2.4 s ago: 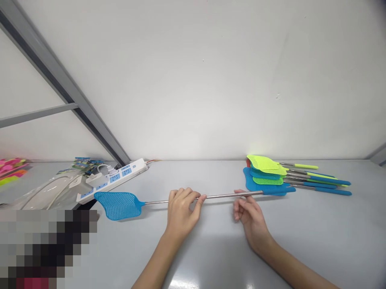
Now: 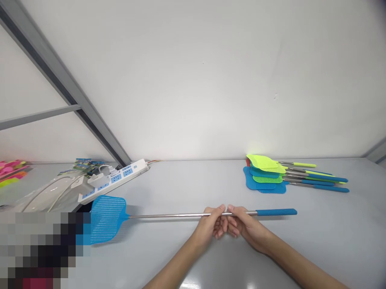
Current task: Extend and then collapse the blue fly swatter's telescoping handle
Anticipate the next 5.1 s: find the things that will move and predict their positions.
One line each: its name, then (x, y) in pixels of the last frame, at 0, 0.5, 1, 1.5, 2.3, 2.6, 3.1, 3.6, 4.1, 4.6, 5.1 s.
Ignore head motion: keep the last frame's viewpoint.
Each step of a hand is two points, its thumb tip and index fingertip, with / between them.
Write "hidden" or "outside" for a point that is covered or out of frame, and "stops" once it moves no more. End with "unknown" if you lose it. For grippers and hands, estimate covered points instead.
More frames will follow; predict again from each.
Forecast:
blue telescoping fly swatter: (193, 215) (187, 217) (181, 217) (182, 218) (187, 214) (185, 213) (183, 213) (185, 217) (181, 216) (185, 214) (184, 213)
left hand: (224, 205)/(231, 230) (224, 210)/(235, 232) (222, 209)/(220, 227) (219, 211)/(211, 225) (218, 210)/(208, 222) (215, 208)/(205, 220) (217, 208)/(208, 222) (224, 207)/(227, 236) (222, 211)/(216, 228) (217, 211)/(210, 224) (215, 208)/(207, 220)
right hand: (233, 204)/(238, 229) (228, 208)/(238, 231) (228, 211)/(238, 228) (227, 211)/(238, 225) (230, 210)/(242, 226) (231, 209)/(244, 225) (233, 204)/(240, 230) (231, 206)/(236, 231) (226, 212)/(238, 229) (230, 210)/(242, 226) (235, 207)/(247, 222)

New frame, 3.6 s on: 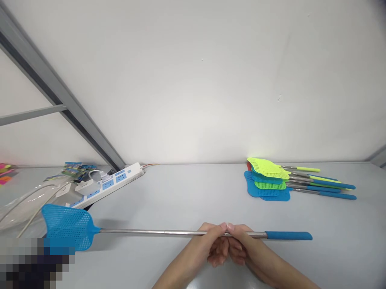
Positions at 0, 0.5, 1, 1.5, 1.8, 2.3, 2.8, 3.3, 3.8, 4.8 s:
blue telescoping fly swatter: (182, 233) (177, 232) (182, 230) (181, 228) (178, 226) (175, 221) (176, 217) (182, 212) (180, 215) (175, 227)
left hand: (226, 221)/(229, 257) (223, 225)/(217, 247) (218, 225)/(210, 241) (216, 222)/(206, 237) (210, 220)/(201, 235) (204, 216)/(192, 232) (201, 212)/(188, 227) (199, 208)/(186, 221) (207, 204)/(202, 227) (225, 224)/(222, 246)
right hand: (234, 220)/(240, 249) (228, 226)/(241, 246) (232, 224)/(246, 243) (237, 221)/(251, 238) (238, 219)/(253, 235) (241, 216)/(258, 231) (243, 211)/(261, 228) (246, 205)/(263, 220) (244, 206)/(259, 224) (231, 225)/(241, 245)

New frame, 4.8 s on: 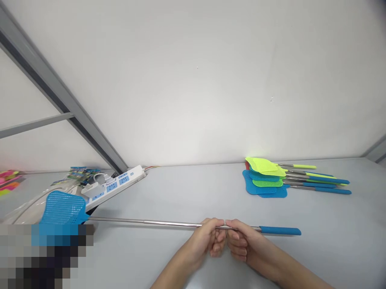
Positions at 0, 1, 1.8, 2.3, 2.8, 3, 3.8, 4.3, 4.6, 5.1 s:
blue telescoping fly swatter: (176, 224) (176, 221) (174, 217) (172, 217) (171, 216) stops
left hand: (223, 220)/(220, 240) (215, 217)/(210, 233) (208, 213)/(201, 228) (205, 213)/(198, 227) (205, 211)/(198, 226) (206, 211)/(198, 225) (205, 209)/(197, 224) stops
right hand: (229, 221)/(239, 239) (232, 218)/(244, 233) (235, 213)/(249, 228) (237, 212)/(251, 227) (237, 208)/(250, 223) (237, 207)/(250, 222) (242, 205)/(258, 219) (247, 204)/(264, 217) (248, 204)/(266, 216) (253, 203)/(266, 210)

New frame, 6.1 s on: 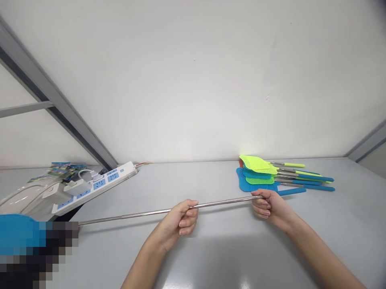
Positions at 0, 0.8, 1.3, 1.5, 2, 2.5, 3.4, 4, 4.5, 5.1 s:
blue telescoping fly swatter: (160, 211) (162, 210) (166, 209) (168, 208) (173, 196) (172, 198) (167, 199) (174, 203) (174, 205) (176, 205)
left hand: (197, 203)/(188, 216) (194, 202)/(186, 215) (199, 201)/(192, 218) (202, 199)/(196, 216) (214, 193)/(212, 211) (211, 191)/(226, 197) (207, 193)/(221, 188) (213, 199)/(229, 198) (215, 201)/(230, 199) (216, 202)/(230, 200)
right hand: (254, 194)/(267, 200) (257, 193)/(269, 199) (259, 185)/(268, 196) (263, 184)/(270, 197) (273, 183)/(276, 193) (268, 184)/(271, 194) (274, 180)/(276, 191) (280, 189)/(282, 201) (278, 190)/(279, 205) (277, 192)/(277, 206)

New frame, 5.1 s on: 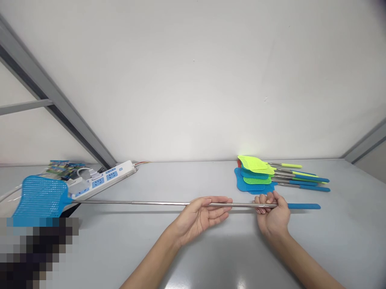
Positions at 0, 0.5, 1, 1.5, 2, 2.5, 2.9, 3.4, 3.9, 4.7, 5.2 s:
blue telescoping fly swatter: (174, 204) (179, 204) (179, 205) (178, 206) (179, 209) (181, 209) (208, 198) (231, 189) (242, 189) (246, 201) (248, 205)
left hand: (213, 201)/(227, 199) (213, 200)/(228, 199) (213, 202)/(227, 201) (215, 204)/(229, 204) (217, 205)/(231, 206) (221, 207)/(237, 207) (208, 192)/(218, 194) (196, 184)/(207, 184) (191, 184)/(200, 185) (213, 198)/(219, 209) (199, 192)/(207, 210)
right hand: (273, 192)/(273, 206) (272, 192)/(273, 206) (271, 194)/(272, 209) (267, 196)/(268, 211) (265, 196)/(265, 211) (259, 195)/(258, 211) (248, 190)/(244, 199) (258, 183)/(254, 186) (252, 186)/(247, 187) (231, 202)/(220, 206) (236, 194)/(226, 202)

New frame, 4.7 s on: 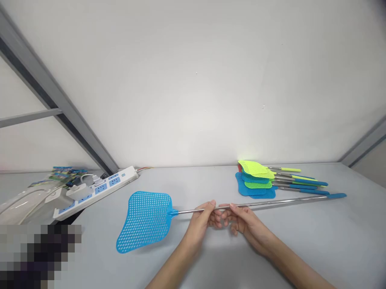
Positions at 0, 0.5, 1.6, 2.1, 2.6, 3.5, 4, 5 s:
blue telescoping fly swatter: (249, 205) (250, 209) (256, 218) (256, 218) (260, 222) (262, 216) (267, 210) (268, 216)
left hand: (216, 202)/(222, 214) (202, 197)/(211, 214) (218, 214)/(224, 237) (220, 215)/(220, 244) (224, 216)/(226, 257) (218, 208)/(221, 232) (192, 200)/(204, 212) (193, 211)/(206, 209)
right hand: (233, 206)/(223, 211) (238, 198)/(228, 206) (236, 209)/(240, 238) (235, 211)/(240, 241) (233, 212)/(238, 247) (234, 209)/(241, 237) (241, 200)/(250, 223) (236, 206)/(239, 233)

